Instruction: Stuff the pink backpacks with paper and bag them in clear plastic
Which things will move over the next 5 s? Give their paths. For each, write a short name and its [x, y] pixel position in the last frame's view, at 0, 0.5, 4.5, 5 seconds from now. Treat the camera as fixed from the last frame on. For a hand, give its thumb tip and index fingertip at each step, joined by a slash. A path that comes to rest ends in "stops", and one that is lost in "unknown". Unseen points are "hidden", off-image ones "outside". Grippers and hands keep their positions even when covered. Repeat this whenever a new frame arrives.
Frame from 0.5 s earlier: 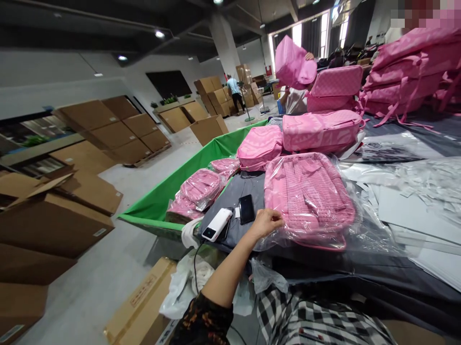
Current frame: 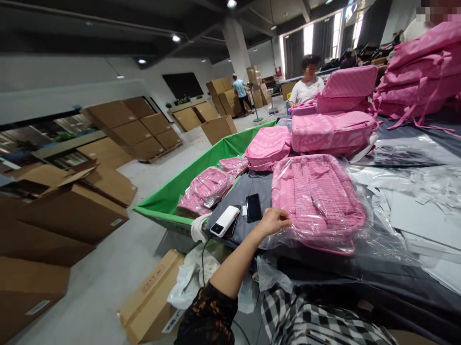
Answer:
pink backpack in clear plastic: [317, 196] [317, 201] [202, 184] [202, 184]
pink backpack: [331, 132] [331, 132] [331, 223] [318, 213]
left hand: [291, 224]/[287, 227] [291, 224]/[289, 226] [295, 183]/[281, 176] unknown

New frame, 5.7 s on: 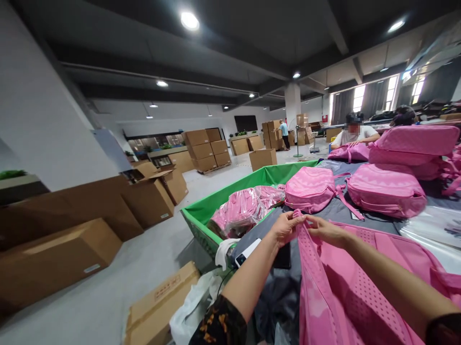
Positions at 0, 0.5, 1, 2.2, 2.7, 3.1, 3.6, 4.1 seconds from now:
pink backpack: [367, 287] [387, 322] [380, 316] [399, 313] [385, 318] [383, 320] [371, 302] outside
left hand: [308, 217]/[303, 220] [327, 219]/[321, 220] [356, 236]/[345, 236] [445, 259]/[444, 255] outside unknown
right hand: [302, 230]/[297, 227] [351, 246]/[346, 249] outside outside [453, 230]/[455, 244] [380, 240]/[395, 247] [382, 251]/[377, 236] [407, 291]/[398, 280]

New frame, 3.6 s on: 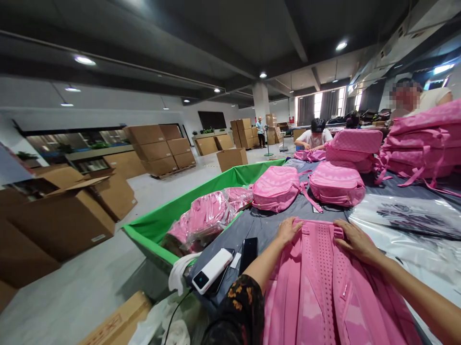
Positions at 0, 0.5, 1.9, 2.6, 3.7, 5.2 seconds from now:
pink backpack: [328, 287] [343, 329] [332, 271] [335, 285] [334, 291] [331, 277]
left hand: [301, 221]/[298, 220] [317, 266]/[314, 256] [337, 245]/[327, 226] [346, 275]/[347, 275] [334, 299]/[326, 270] [352, 289]/[343, 261]
right hand: [335, 238]/[331, 226] [353, 271]/[347, 262] [341, 229]/[343, 225] [331, 274]/[323, 265] outside [413, 215]/[412, 228]

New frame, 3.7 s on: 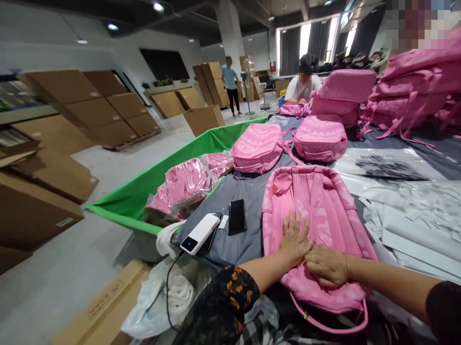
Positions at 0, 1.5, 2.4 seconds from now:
pink backpack: [315, 235] [313, 224] [310, 245]
clear plastic bag: hidden [389, 168] [382, 216]
left hand: [315, 240]/[309, 219] [331, 232]/[324, 211] [303, 229]/[298, 239]
right hand: [315, 285]/[312, 285] [389, 166]/[384, 178] [326, 200]/[329, 208]

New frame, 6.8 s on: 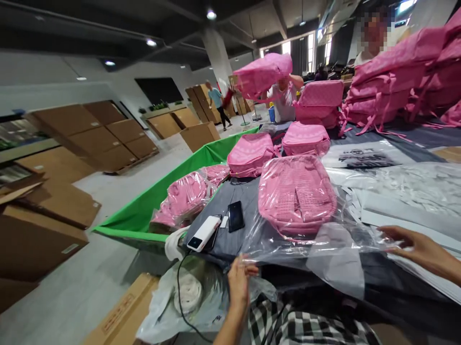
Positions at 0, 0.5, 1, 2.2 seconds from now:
white paper sheet: [337, 261] [336, 251] [372, 274] [368, 312]
left hand: [247, 252]/[254, 256] [334, 259]/[338, 250] [332, 262]/[329, 264] [351, 279]/[349, 276]
right hand: [382, 243]/[379, 227] [327, 242]/[341, 226] [366, 264]/[361, 257] [364, 326]/[360, 298]

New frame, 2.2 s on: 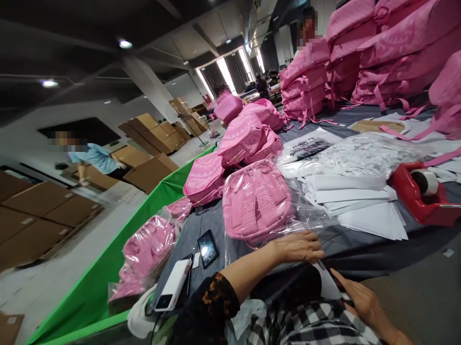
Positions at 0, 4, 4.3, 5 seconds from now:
clear plastic bag: [263, 213] [277, 225] [268, 217] [269, 217]
left hand: [318, 258]/[316, 256] [229, 305]/[236, 295] [213, 289]/[227, 285] [270, 251]/[262, 250]

